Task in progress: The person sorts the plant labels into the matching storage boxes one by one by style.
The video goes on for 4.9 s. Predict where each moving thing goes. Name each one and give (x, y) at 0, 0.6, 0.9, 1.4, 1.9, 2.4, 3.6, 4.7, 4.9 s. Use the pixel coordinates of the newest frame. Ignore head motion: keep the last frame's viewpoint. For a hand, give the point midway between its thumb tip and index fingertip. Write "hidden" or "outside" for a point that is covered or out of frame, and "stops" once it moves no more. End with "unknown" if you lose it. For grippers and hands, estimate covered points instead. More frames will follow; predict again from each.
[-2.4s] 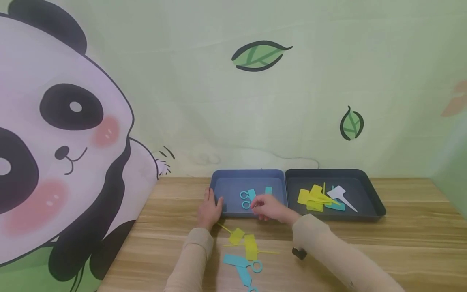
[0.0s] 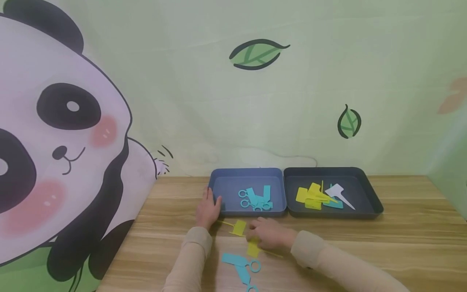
yellow T-shaped plant label: (255, 249) (257, 250) (258, 248) (259, 253) (264, 251) (266, 249) (251, 241) (258, 243) (255, 243)
yellow T-shaped plant label: (238, 227) (243, 224) (244, 224) (244, 228) (250, 228) (251, 228) (251, 223) stops
right hand: (248, 234) (252, 235) (253, 236) (256, 239) (263, 237) (265, 236) (250, 229) (256, 229) (253, 232)

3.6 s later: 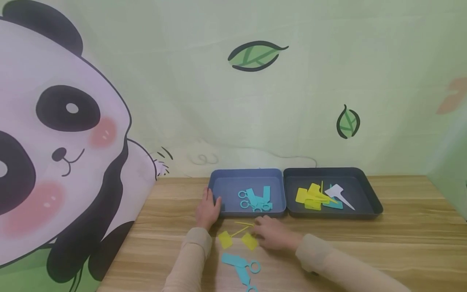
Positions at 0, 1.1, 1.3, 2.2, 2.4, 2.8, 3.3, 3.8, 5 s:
yellow T-shaped plant label: (250, 242) (257, 244) (255, 244) (259, 243) (259, 242) (261, 240) (264, 239) (265, 240) (268, 251)
yellow T-shaped plant label: (250, 224) (252, 221) (251, 221) (251, 221) (252, 222) (251, 223) (266, 225) stops
right hand: (250, 230) (255, 230) (252, 233) (252, 231) (253, 231) (255, 228) (265, 229) (278, 232) (277, 235)

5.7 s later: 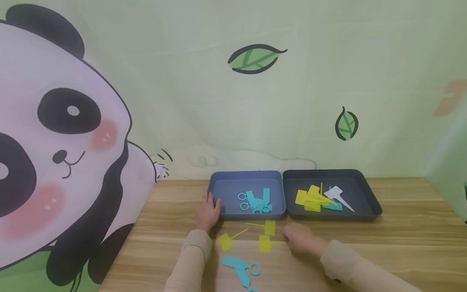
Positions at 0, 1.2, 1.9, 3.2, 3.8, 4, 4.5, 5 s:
yellow T-shaped plant label: (266, 243) (272, 245) (271, 245) (277, 264) (275, 260) stops
right hand: (283, 233) (287, 237) (293, 236) (283, 242) (277, 243) (269, 246) stops

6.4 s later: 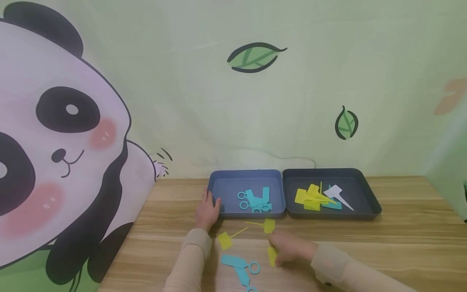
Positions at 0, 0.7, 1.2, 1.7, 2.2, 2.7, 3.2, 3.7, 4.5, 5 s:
yellow T-shaped plant label: (272, 256) (272, 256) (278, 246) (282, 224) (291, 195) (303, 184) (305, 185) (307, 193) stops
right hand: (269, 248) (267, 246) (272, 232) (278, 212) (289, 190) (299, 181) (303, 181) (304, 187) (305, 185) (293, 185)

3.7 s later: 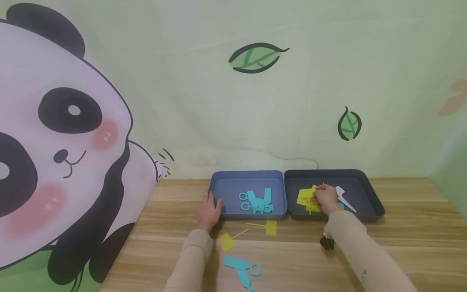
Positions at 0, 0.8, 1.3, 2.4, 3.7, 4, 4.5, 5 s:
right hand: (306, 188) (307, 186) (295, 186) (262, 220) (268, 225) stops

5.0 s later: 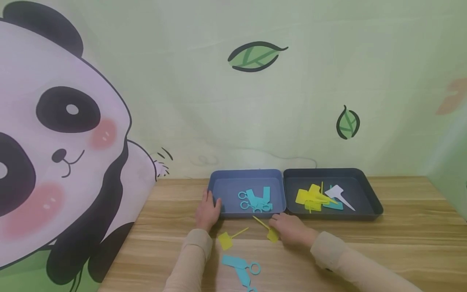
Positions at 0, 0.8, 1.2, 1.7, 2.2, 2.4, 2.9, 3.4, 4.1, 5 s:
yellow T-shaped plant label: (271, 234) (273, 234) (272, 233) (275, 221) (283, 205) (290, 200) (302, 195) (309, 198) (310, 202) hidden
right hand: (270, 223) (270, 223) (271, 223) (272, 213) (280, 199) (287, 194) (299, 189) (306, 192) (307, 197) (286, 190)

